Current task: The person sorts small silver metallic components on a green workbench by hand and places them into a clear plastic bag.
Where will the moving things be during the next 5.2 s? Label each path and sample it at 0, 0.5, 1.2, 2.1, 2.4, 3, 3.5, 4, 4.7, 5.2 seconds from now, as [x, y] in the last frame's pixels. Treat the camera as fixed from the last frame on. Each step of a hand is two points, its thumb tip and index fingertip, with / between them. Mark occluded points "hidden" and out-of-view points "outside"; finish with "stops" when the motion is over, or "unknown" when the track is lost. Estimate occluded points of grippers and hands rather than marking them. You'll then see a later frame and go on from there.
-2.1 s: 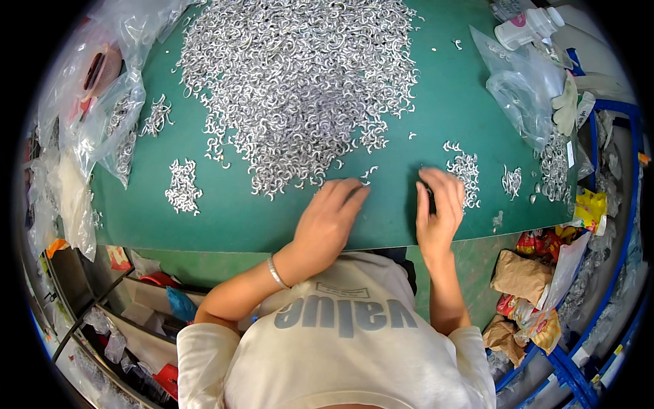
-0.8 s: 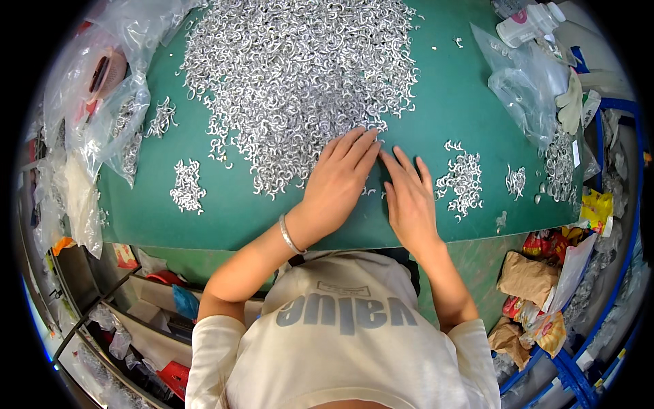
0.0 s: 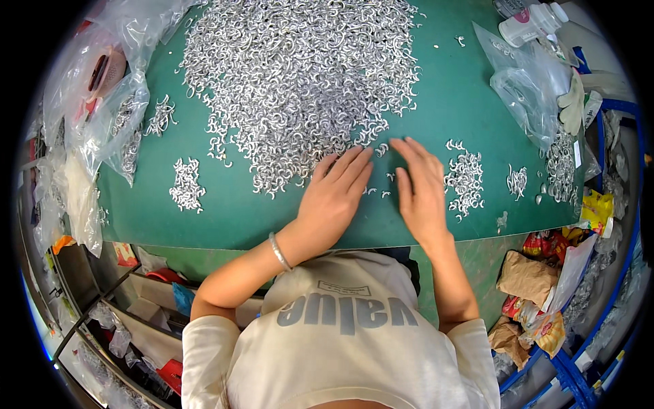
small bunch of silver C-shaped metal parts: [376, 191] [376, 191] [376, 191] [376, 191] [376, 191] [376, 191] [379, 197] [372, 204] stops
left hand: [347, 187]/[366, 163] [346, 187]/[367, 163] [355, 194]/[380, 172] [349, 173]/[374, 144] [345, 197]/[373, 169] [342, 201]/[369, 170] [348, 222]/[376, 196] [344, 212]/[372, 185] [335, 202]/[358, 175] [331, 195]/[354, 169]
right hand: [401, 168]/[398, 146] [418, 175]/[413, 148] [398, 173]/[390, 145] [391, 164]/[383, 142] [407, 191]/[398, 172] [409, 189]/[402, 168] [389, 223]/[386, 199] [395, 207]/[393, 177] [396, 193]/[393, 162] [381, 187]/[377, 156]

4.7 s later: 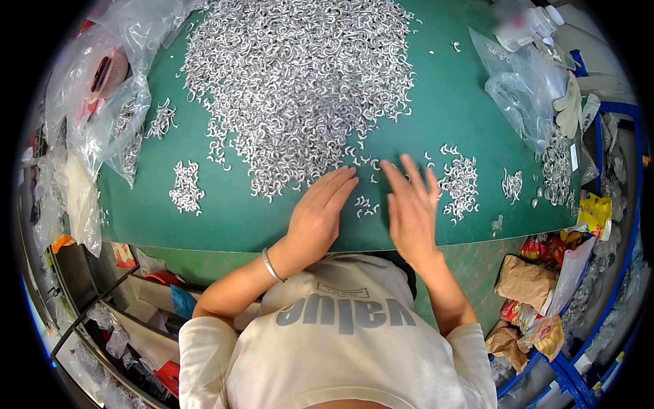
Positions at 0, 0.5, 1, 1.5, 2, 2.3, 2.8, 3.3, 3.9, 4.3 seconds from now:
left hand: [331, 206]/[353, 179] [327, 199]/[349, 173] [327, 199]/[348, 175] [336, 202]/[356, 178] [331, 198]/[350, 172] [335, 191]/[353, 166] [340, 205]/[355, 178] [340, 219]/[364, 191] [329, 253]/[341, 241] [319, 211]/[315, 195]
right hand: [391, 196]/[388, 166] [376, 191]/[373, 160] [401, 191]/[401, 171] [411, 168]/[417, 147] [368, 196]/[361, 171] [373, 183]/[366, 160] [380, 174]/[366, 154] [400, 204]/[389, 176] [366, 229]/[359, 198] [348, 222]/[339, 192]

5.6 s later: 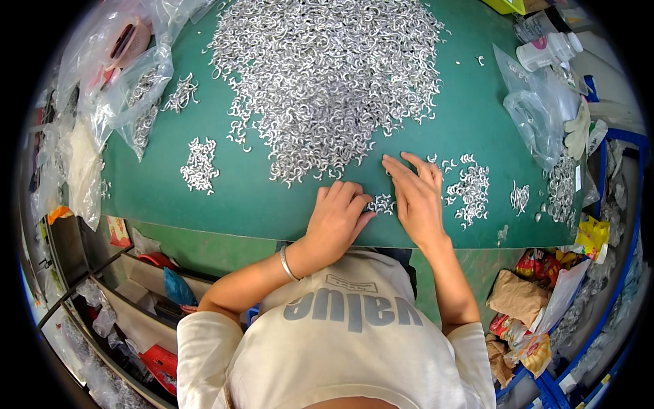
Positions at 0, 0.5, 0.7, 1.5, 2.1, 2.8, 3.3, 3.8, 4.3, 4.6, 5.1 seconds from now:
small bunch of silver C-shaped metal parts: [381, 204] [385, 206] [382, 207] [369, 210] stops
left hand: [368, 215]/[371, 200] [378, 221]/[394, 202] [379, 227]/[397, 209] [339, 188]/[352, 166] [365, 219]/[385, 200] [375, 230]/[400, 213] [342, 193]/[353, 167] [341, 184]/[357, 162] [331, 197]/[352, 170] [343, 197]/[369, 167] [337, 200]/[358, 173]
right hand: [398, 183]/[389, 163] [428, 203]/[418, 179] [402, 195]/[396, 168] [383, 185]/[377, 165] [404, 193]/[398, 170] [418, 193]/[416, 177] [391, 178]/[388, 160] [382, 178]/[379, 158] [388, 188]/[383, 166] [394, 185]/[394, 161] [383, 200]/[383, 176]

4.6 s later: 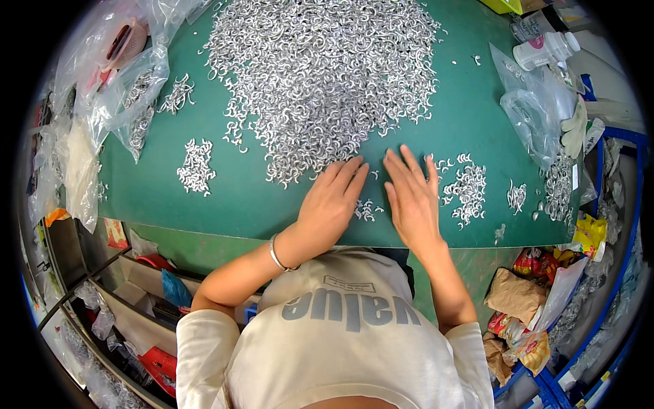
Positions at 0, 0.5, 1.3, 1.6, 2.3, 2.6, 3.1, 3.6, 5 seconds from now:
small bunch of silver C-shaped metal parts: [366, 211] [366, 211] [366, 211] [366, 211] [365, 209] [365, 208] [364, 207] [315, 244] [191, 169]
left hand: [340, 197]/[366, 167] [334, 200]/[355, 173] [339, 205]/[354, 191] [343, 207]/[357, 192] [370, 228]/[381, 213] [367, 224]/[381, 214] [338, 261]/[348, 257] [325, 221]/[348, 228] [251, 246]/[268, 243]
right hand: [390, 185]/[390, 160] [380, 200]/[380, 176] [405, 207]/[411, 181] [391, 200]/[403, 166] [403, 217]/[416, 182] [392, 211]/[401, 178] [373, 217]/[372, 182] [311, 248]/[306, 207] [203, 176]/[198, 154]

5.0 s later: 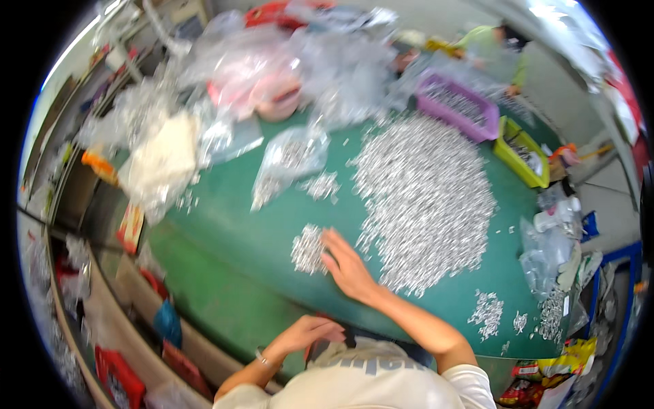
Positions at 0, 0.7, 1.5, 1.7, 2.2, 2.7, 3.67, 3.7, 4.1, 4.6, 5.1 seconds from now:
white translucent plastic bag: hidden [564, 27] [544, 19] [539, 18] [536, 13] [552, 25] [544, 30] [552, 33] [544, 23] [553, 22] [554, 12]
left hand: [332, 325]/[342, 328] [531, 2]/outside outside outside outside [545, 4]/outside [544, 9]/[541, 5] [545, 9]/[541, 4] [552, 4]/outside unknown
right hand: [323, 258]/[322, 238] [602, 92]/[605, 83] [575, 28]/[579, 42] [576, 30]/[580, 37] [567, 24]/[565, 27] unknown

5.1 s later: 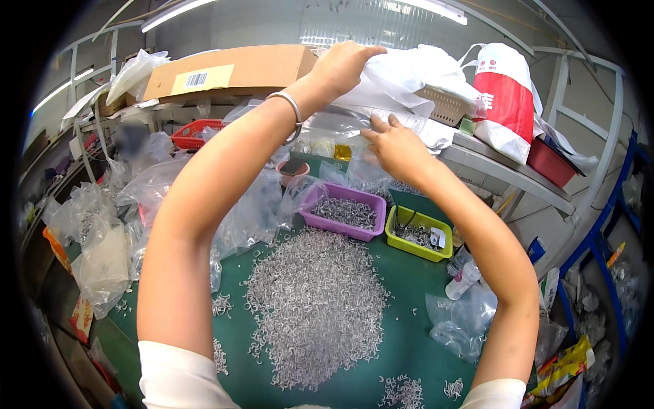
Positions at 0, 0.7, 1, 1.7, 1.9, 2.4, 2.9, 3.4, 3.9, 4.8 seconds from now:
white translucent plastic bag: [388, 84] [391, 78] [388, 74] [391, 75] [392, 76] [376, 102] stops
left hand: [355, 65]/[384, 51] [360, 57]/[378, 48] [364, 58]/[380, 49] [359, 57]/[377, 50] [361, 69]/[368, 55] [383, 77]/[372, 67] [285, 20]/[290, 19] [185, 44]/[191, 41] [142, 99]/[149, 94] [241, 209]/[237, 205]
right hand: [371, 151]/[369, 131] [347, 90]/[364, 91] [353, 89]/[366, 83] [351, 91]/[360, 73] [353, 98]/[363, 92] [430, 82]/[433, 64] [429, 63]/[431, 37] [421, 61]/[425, 46] [424, 55]/[430, 54] [452, 54]/[456, 54]

